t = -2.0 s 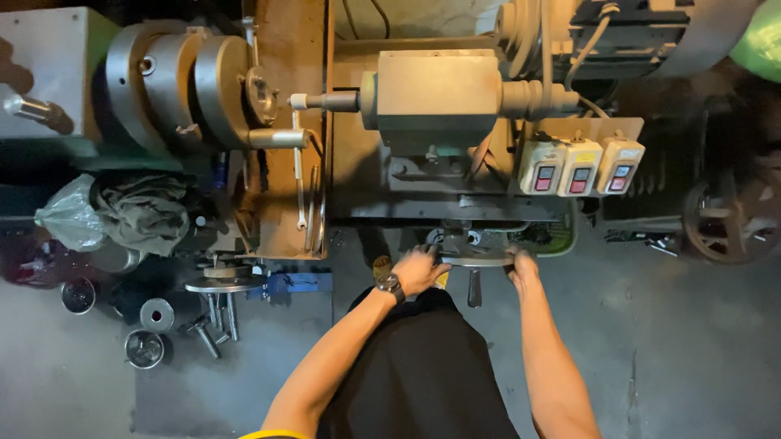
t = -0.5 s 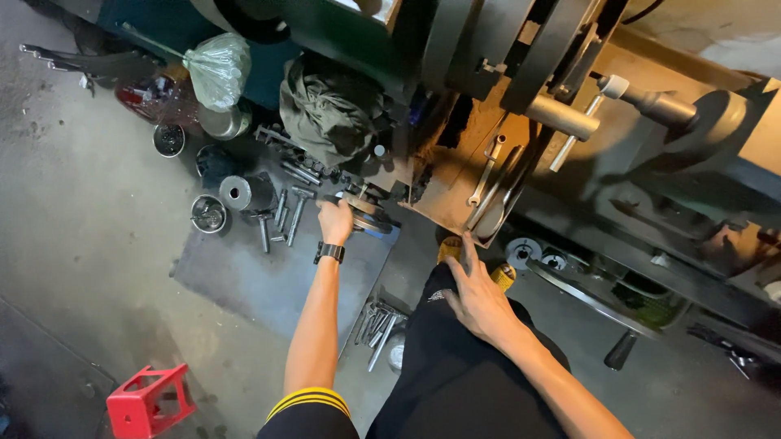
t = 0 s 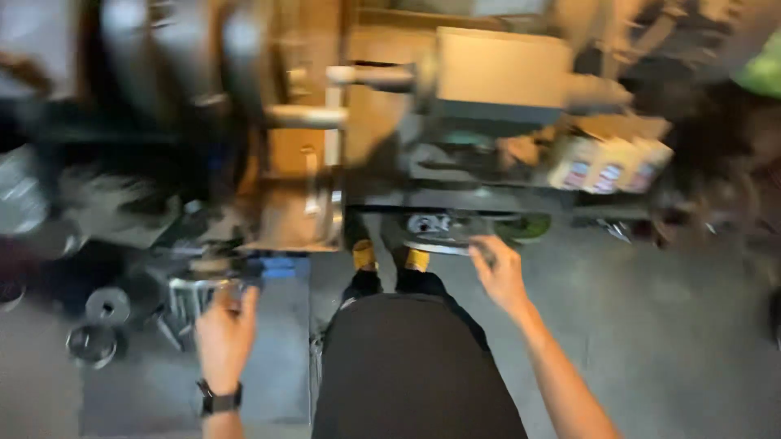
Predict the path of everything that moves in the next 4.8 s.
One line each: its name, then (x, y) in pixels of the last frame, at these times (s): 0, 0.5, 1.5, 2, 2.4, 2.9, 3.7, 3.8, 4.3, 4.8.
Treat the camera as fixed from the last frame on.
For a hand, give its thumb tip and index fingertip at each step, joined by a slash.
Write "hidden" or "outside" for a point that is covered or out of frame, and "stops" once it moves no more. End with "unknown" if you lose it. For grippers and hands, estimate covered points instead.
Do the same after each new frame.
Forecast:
large metal handwheel with black handle: (449, 249) (471, 248) stops
left hand: (257, 290)/(239, 287) (435, 233)/(444, 258) (434, 233)/(444, 246) (427, 234)/(440, 246) (429, 233)/(441, 245) (431, 232)/(439, 243) (446, 229)/(448, 241) (446, 229)/(449, 241) (437, 227)/(443, 238) (429, 232)/(440, 236)
right hand: (467, 253)/(468, 238) (491, 257)/(493, 241) (487, 256)/(498, 240) (482, 260)/(498, 241) (479, 261)/(499, 242) (476, 259)/(500, 241) (468, 255)/(492, 238) (466, 254)/(491, 237) (459, 252)/(486, 237) (453, 254)/(487, 237)

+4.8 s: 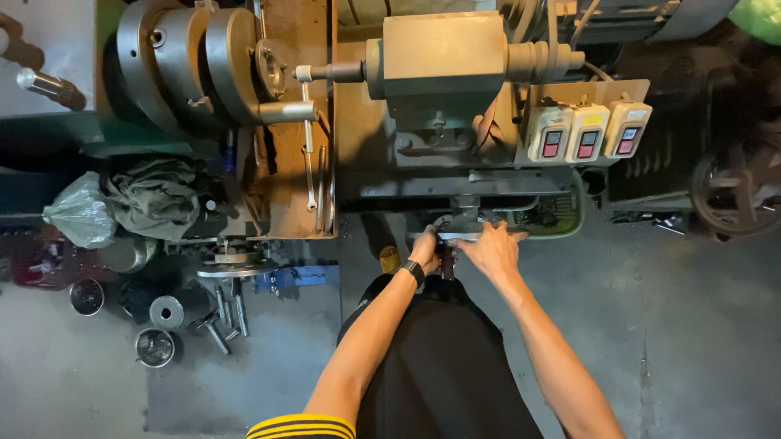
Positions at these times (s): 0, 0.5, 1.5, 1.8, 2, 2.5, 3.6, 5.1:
large metal handwheel with black handle: (465, 235) (464, 238) (468, 240) (465, 240) (466, 240) (467, 241) (472, 240) (485, 242)
small metal handwheel: (234, 272) (234, 272) (234, 272) (234, 272) (234, 272) (234, 272) (234, 272) (262, 275)
left hand: (435, 226)/(447, 230) (433, 228)/(444, 236) (427, 229)/(439, 238) (425, 229)/(438, 241) (425, 229)/(438, 244) (422, 230)/(433, 237) (419, 231)/(426, 237) (249, 273)/(238, 287)
right hand: (452, 243)/(488, 226) (448, 244)/(485, 229) (495, 247)/(507, 233) (491, 247)/(507, 234) (490, 248)/(507, 235) (486, 250)/(508, 237) (476, 248)/(503, 236) (388, 291)/(389, 259)

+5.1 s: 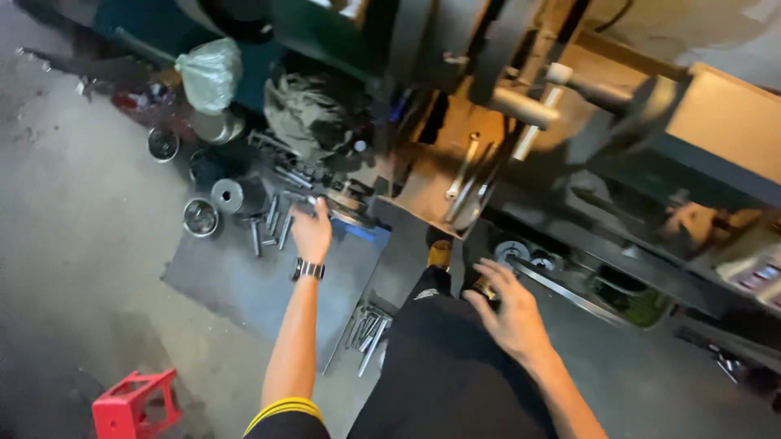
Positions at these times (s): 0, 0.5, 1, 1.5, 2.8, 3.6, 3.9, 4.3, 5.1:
large metal handwheel with black handle: (571, 294) (571, 294) (571, 294) (538, 285) (544, 290) (542, 290) (545, 292) (544, 292) (535, 285)
small metal handwheel: (338, 211) (351, 214) (350, 213) (319, 208) stops
left hand: (325, 201)/(305, 207) (336, 198)/(318, 206) (340, 193)/(314, 201) (485, 276)/(482, 263) (531, 290)/(513, 271) (546, 300)/(524, 276) (539, 296)/(525, 268) (532, 291)/(510, 260) (533, 291)/(498, 270)
right hand: (470, 296)/(484, 266) (416, 286)/(422, 240) (444, 288)/(449, 252) (589, 295)/(600, 292) (566, 291)/(567, 297) (574, 298)/(570, 301) (576, 298)/(573, 296) (577, 297)/(575, 295) (565, 290)/(561, 291)

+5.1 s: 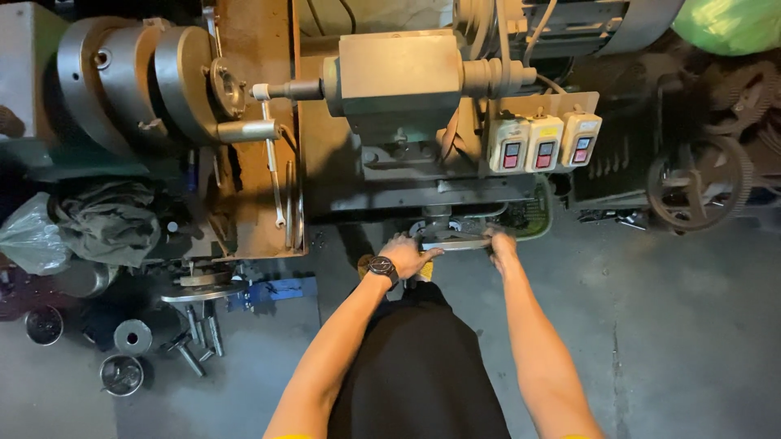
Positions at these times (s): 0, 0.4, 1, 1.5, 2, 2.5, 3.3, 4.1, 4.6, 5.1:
left hand: (441, 251)/(412, 249) (449, 251)/(419, 244) (460, 252)/(430, 239) (469, 252)/(436, 239) (476, 253)/(441, 239) (481, 253)/(445, 240) (478, 256)/(447, 242) (460, 253)/(444, 250) (415, 246)/(390, 243) (410, 249)/(386, 247)

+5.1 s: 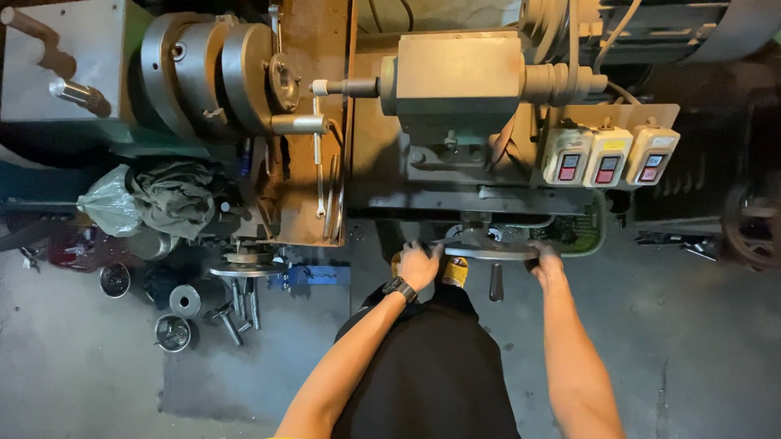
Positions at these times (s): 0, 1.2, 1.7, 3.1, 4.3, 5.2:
large metal handwheel with black handle: (487, 254) (474, 240) (478, 240) stops
left hand: (441, 246)/(416, 242) (452, 230)/(465, 236) (452, 228)/(464, 236) (466, 232)/(470, 240) (454, 232)/(462, 236) (450, 231)/(458, 236)
right hand: (530, 239)/(528, 239) (492, 248)/(514, 233) (491, 248)/(514, 235) (480, 250)/(509, 237) (466, 248)/(504, 235) (464, 248)/(502, 235)

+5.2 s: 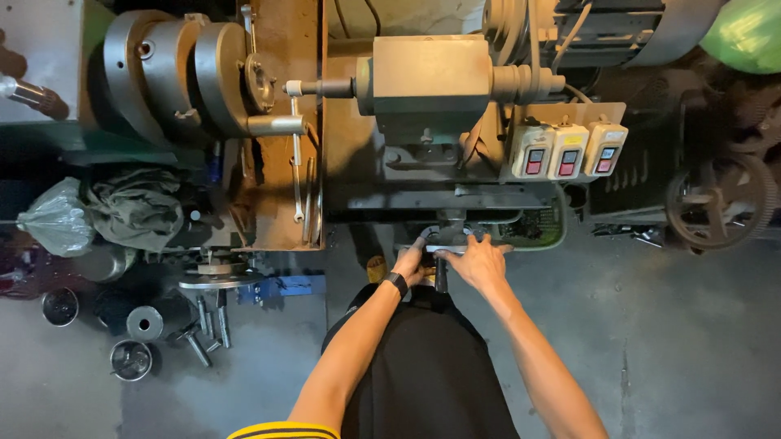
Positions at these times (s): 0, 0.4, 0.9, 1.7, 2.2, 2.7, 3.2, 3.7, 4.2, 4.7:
right hand: (437, 254)/(473, 238) (475, 252)/(491, 237) (486, 252)/(496, 239) (482, 251)/(498, 237) (478, 250)/(498, 238) (475, 250)/(497, 238) (470, 251)/(493, 240) (466, 252)/(489, 241) (461, 251)/(488, 239) (457, 251)/(487, 238)

